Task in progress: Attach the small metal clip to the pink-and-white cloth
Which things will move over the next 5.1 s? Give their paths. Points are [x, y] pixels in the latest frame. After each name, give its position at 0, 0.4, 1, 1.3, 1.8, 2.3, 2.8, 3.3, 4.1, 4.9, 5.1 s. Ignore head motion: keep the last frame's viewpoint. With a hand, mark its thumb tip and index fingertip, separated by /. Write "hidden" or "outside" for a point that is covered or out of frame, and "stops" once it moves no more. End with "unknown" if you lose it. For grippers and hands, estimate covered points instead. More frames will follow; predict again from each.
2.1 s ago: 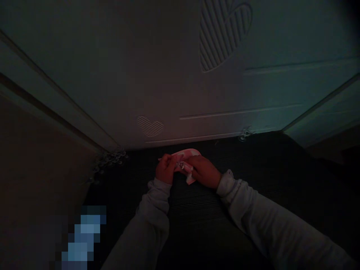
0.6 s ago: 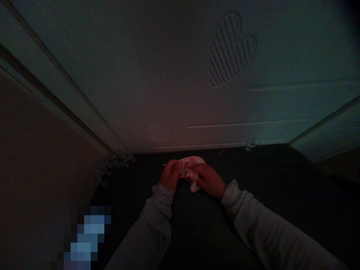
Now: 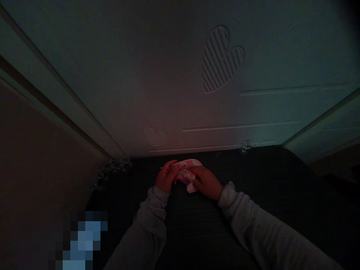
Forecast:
left hand: [177, 166]/[177, 162] [179, 166]/[179, 167] [180, 167]/[179, 167] [177, 164]/[179, 167] [179, 167]/[179, 166] [178, 171]/[179, 163] [178, 169]/[180, 165] [178, 171]/[180, 165] stops

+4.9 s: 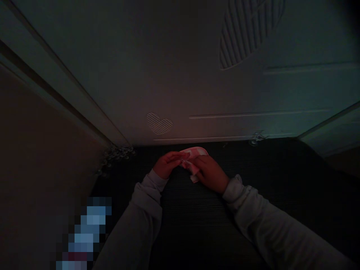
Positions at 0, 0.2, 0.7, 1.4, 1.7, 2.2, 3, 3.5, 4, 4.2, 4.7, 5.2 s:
pink-and-white checked cloth: [192, 159] [192, 158] [193, 160] [193, 159] [193, 159] [192, 158] [192, 158] [194, 160] [202, 184] stops
small metal clip: [185, 163] [186, 163] [187, 164] [187, 165] [186, 164] [185, 162] [189, 156] [190, 160] [190, 186] [190, 189] [191, 188] [193, 192]
left hand: [182, 163]/[183, 155] [182, 163]/[184, 156] [182, 163]/[181, 153] [183, 162]/[183, 156] [183, 162]/[183, 156] [182, 161]/[182, 155] [179, 155]/[180, 154] [179, 156]/[181, 154] [183, 175]/[184, 174] [185, 180]/[188, 180] [188, 182]/[191, 181] [189, 186]/[192, 184]
right hand: [194, 170]/[187, 163] [194, 171]/[186, 163] [194, 171]/[191, 167] [194, 169]/[186, 164] [194, 168]/[186, 162] [194, 168]/[187, 162] [198, 164]/[192, 158] [198, 168]/[194, 162] [203, 197]/[197, 191] [202, 200]/[195, 193] [203, 200]/[195, 192] [204, 202]/[195, 195]

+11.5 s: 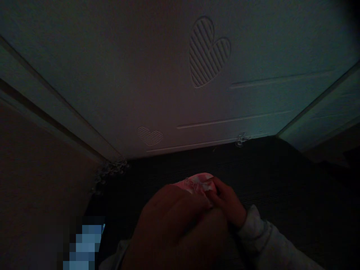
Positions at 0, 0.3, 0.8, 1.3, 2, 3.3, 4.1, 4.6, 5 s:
pink-and-white checked cloth: [198, 185] [205, 186] [201, 187] [201, 186] [199, 185] [202, 188] [200, 210] [201, 211] [199, 205]
left hand: [196, 239]/[207, 225] [202, 203]/[211, 194] [190, 182]/[191, 182] [189, 185]/[191, 181] [185, 187]/[187, 185] [182, 185]/[185, 181] [186, 196]/[188, 188] [185, 196]/[187, 182] [188, 196]/[189, 186]
right hand: [206, 190]/[204, 189] [206, 189]/[202, 185] [210, 186]/[204, 184] [206, 192]/[198, 182] [201, 196]/[195, 193] [205, 201]/[195, 194] [206, 202]/[203, 204] [204, 200]/[205, 201] [210, 199]/[204, 199]

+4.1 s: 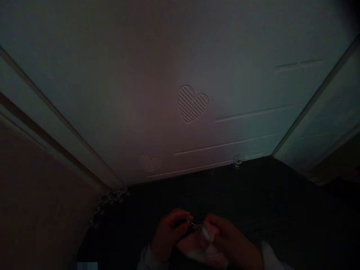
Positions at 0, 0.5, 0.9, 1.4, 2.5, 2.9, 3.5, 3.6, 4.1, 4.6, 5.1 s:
pink-and-white checked cloth: [203, 245] [204, 246] [202, 239] [204, 238] [203, 234] [202, 234] [204, 234] [204, 235] stops
left hand: [188, 227]/[190, 217] [186, 227]/[188, 211] [189, 227]/[191, 215] [188, 224]/[188, 207] [188, 223]/[188, 208] [188, 222]/[188, 210] [190, 229]/[191, 213] [190, 228]/[191, 213] [191, 229]/[192, 214] [190, 227]/[191, 213] [190, 228]/[189, 212]
right hand: [209, 235]/[206, 237] [206, 232]/[208, 233] [213, 231]/[207, 231] [212, 228]/[207, 229] [214, 232]/[205, 227] [214, 230]/[203, 221] [213, 230]/[198, 220] [212, 231]/[198, 223] [213, 230]/[199, 225] [215, 229]/[205, 225] [213, 230]/[202, 224]

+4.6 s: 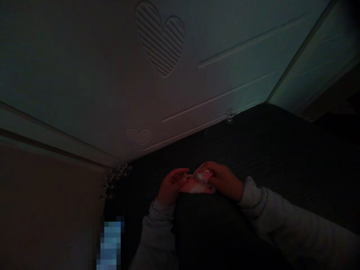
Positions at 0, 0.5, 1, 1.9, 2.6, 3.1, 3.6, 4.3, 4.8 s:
right hand: [208, 176]/[200, 175] [207, 177]/[197, 176] [209, 177]/[200, 174] [202, 174]/[194, 161] [202, 176]/[193, 168] [203, 177]/[194, 170] [203, 178]/[196, 174] [207, 177]/[199, 175] [208, 176]/[196, 171]

